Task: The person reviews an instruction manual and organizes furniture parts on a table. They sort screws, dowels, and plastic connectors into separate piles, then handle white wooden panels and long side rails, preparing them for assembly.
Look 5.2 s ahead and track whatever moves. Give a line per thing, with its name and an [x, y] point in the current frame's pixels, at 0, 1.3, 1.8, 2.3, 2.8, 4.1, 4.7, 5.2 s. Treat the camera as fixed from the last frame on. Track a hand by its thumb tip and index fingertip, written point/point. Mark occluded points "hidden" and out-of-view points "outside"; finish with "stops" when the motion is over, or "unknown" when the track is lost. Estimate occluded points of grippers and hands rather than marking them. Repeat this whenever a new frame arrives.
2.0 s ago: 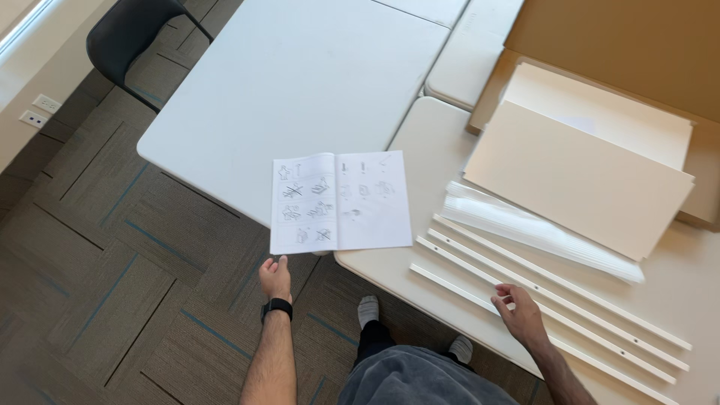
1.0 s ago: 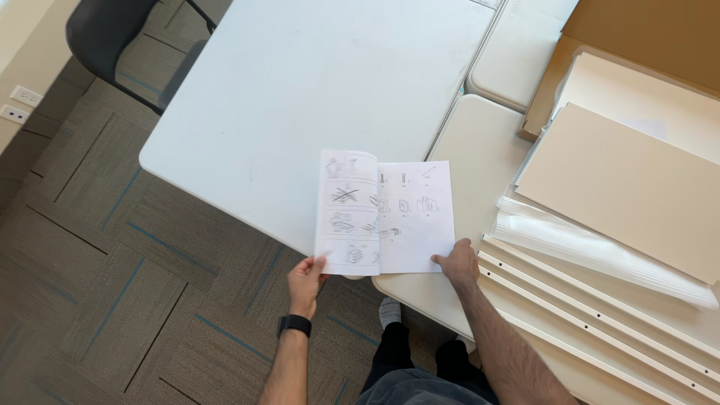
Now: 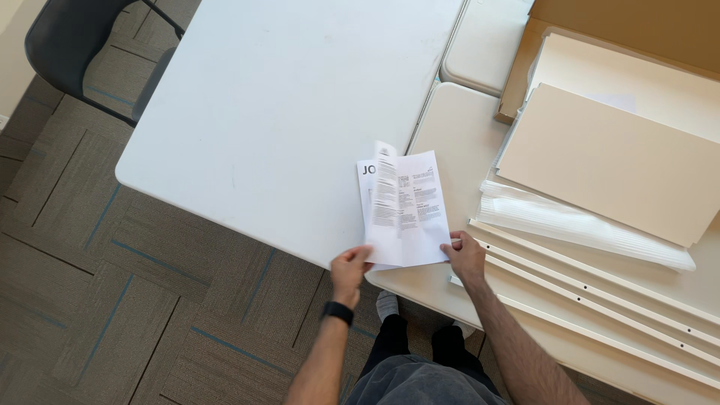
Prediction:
white instruction manual: [403, 210] [369, 220] [362, 219] [426, 207] [451, 227] [450, 221] [442, 226] [424, 230]
left hand: [374, 249]/[370, 248] [330, 258]/[323, 255] [323, 265]/[289, 239] [357, 251]/[357, 238] [395, 253]/[400, 241] [473, 258]/[468, 255] [395, 249]/[391, 247] [375, 252]/[376, 251]
right hand: [442, 246]/[451, 236] [420, 247]/[451, 227] [429, 238]/[439, 237] [513, 240]/[517, 234] [530, 261]/[536, 248] [452, 279]/[471, 244] [511, 272]/[519, 245] [497, 263]/[496, 253]

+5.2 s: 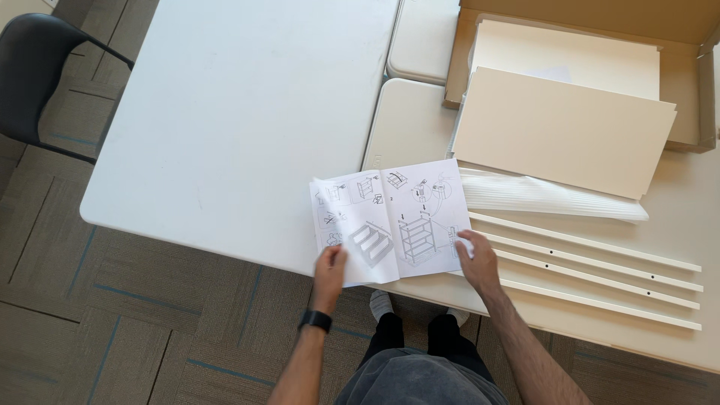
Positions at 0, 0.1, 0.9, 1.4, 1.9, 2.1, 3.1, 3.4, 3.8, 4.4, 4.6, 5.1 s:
white instruction manual: [391, 222] [392, 224] [389, 223] [387, 222] [388, 221] [394, 224] [546, 248] [573, 261] [582, 258] stops
left hand: [345, 250]/[346, 249] [374, 247]/[377, 245] [426, 277]/[420, 244] [451, 280]/[445, 245] [469, 280]/[458, 251] [464, 278]/[463, 254] [591, 315]/[593, 297] [627, 328]/[629, 311] [630, 326]/[627, 309] [631, 324]/[627, 309] unknown
right hand: [464, 243]/[463, 233] [440, 239]/[440, 232] [468, 252]/[473, 248] [464, 253]/[466, 256] [464, 259]/[462, 261] [472, 260]/[470, 261] [627, 306]/[622, 304] [660, 319]/[651, 318] outside outside outside outside

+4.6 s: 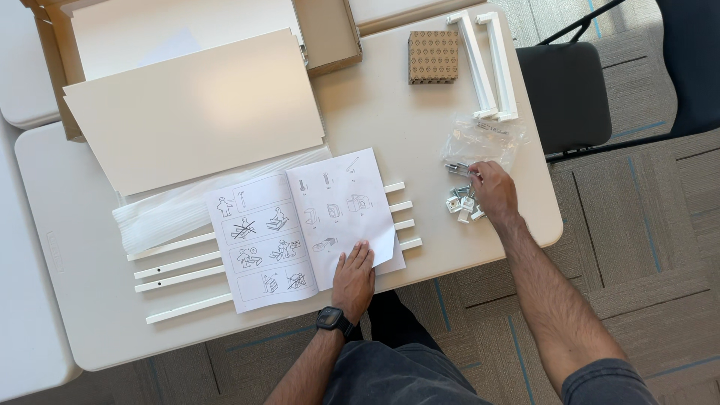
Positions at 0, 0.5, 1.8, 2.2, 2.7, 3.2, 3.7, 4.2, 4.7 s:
silver screw: hidden hidden hidden hidden [443, 156] [433, 132] [424, 110] stops
silver screw: hidden hidden hidden hidden [370, 165] [360, 132] [352, 105] [370, 120] [370, 120]
right hand: [471, 179]/[470, 173] [466, 193]/[464, 187] [450, 162]/[450, 159] [453, 162]/[456, 165] [445, 157]/[447, 155] [423, 125]/[423, 123] [432, 110]/[432, 96] [466, 172]/[462, 170] [464, 166]/[462, 164]

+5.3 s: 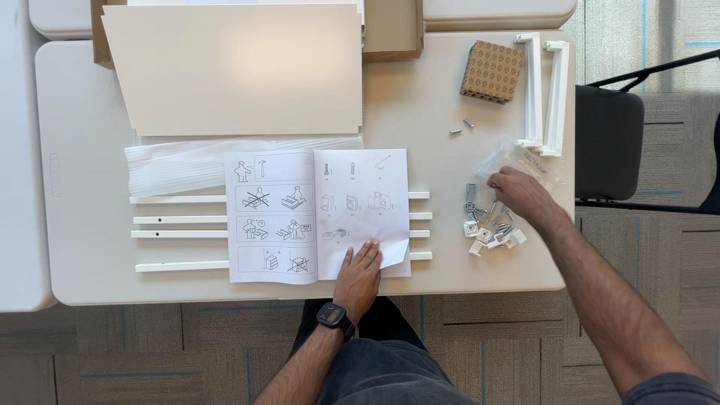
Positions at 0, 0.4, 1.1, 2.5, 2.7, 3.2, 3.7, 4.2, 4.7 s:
silver screw: hidden hidden hidden [497, 192] [465, 212] [434, 221] [431, 224] [446, 220] [480, 129]
left hand: [379, 269]/[382, 252] [379, 268]/[382, 251] [380, 268]/[383, 251] [396, 273]/[400, 252] [415, 263]/[419, 244] [427, 223]/[432, 220] [426, 221]/[428, 227] [447, 211]/[446, 216] [437, 197]/[438, 203]
right hand: [496, 187]/[492, 185] [502, 200]/[501, 199] [498, 202]/[499, 204] [492, 198]/[493, 197] [470, 213]/[471, 210] [429, 228]/[433, 214] [434, 219]/[434, 225] [453, 212]/[453, 214] [481, 129]/[480, 122]

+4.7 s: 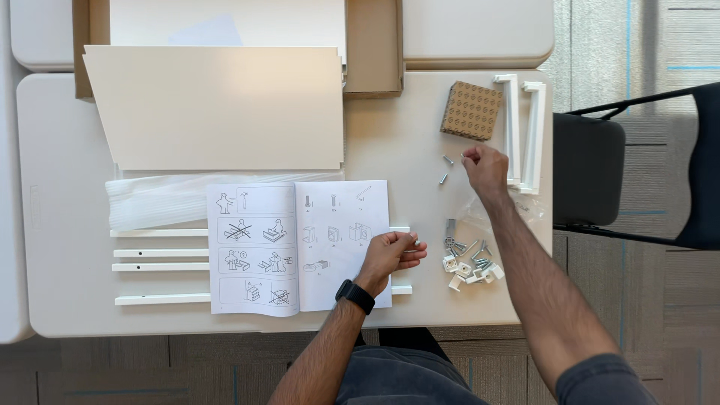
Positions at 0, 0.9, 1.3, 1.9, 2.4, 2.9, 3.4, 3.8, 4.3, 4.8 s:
silver screw: [443, 179] [461, 166] [469, 159] stops
left hand: [416, 235]/[418, 241] [402, 256]/[405, 261] [399, 257]/[402, 261] [392, 262]/[402, 258] [394, 270]/[404, 265] [399, 266]/[410, 269] [450, 253]/[454, 254] [446, 244]/[448, 246] [445, 241]/[447, 241] [446, 221]/[439, 222]
right hand: [464, 161]/[463, 155] [453, 167]/[453, 163] [472, 166]/[474, 159] [491, 258]/[492, 248] [489, 254]/[490, 247] [466, 250]/[466, 247] [501, 259]/[508, 256] [489, 260]/[485, 254] [480, 258]/[479, 255] [471, 256]/[474, 255]

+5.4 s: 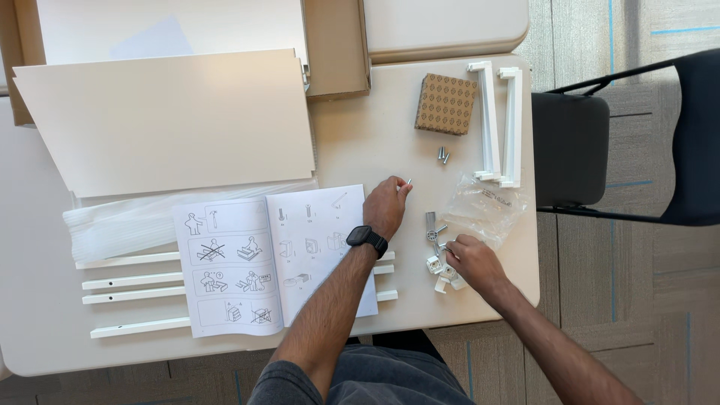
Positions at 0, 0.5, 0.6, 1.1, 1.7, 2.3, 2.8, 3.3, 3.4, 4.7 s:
patterned brown cardboard block: [446, 104] [446, 104] [446, 104] [438, 102] [442, 43] stops
small bunch of silver screws: [407, 182] [395, 109] [396, 103] [399, 103] [399, 103] [388, 111] [395, 107] stops
silver screw: [444, 247] [410, 98] [407, 95] [411, 94] [411, 94] [397, 106] [408, 103] stops
left hand: [410, 184]/[404, 188] [395, 110]/[389, 116] [398, 103]/[393, 110] [398, 112]/[388, 106] [382, 122]/[385, 110] [388, 116]/[386, 99] [380, 137]/[379, 116] [427, 253]/[436, 249] [434, 255]/[442, 251] [417, 239]/[420, 237]
right hand: [446, 253]/[451, 252] [410, 103]/[415, 110] [411, 99]/[413, 104] [420, 132]/[432, 72] [442, 85]/[427, 13] [406, 115]/[396, 100] [466, 139]/[465, 115] [475, 254]/[475, 237] [471, 260]/[473, 235] [455, 237]/[455, 233]

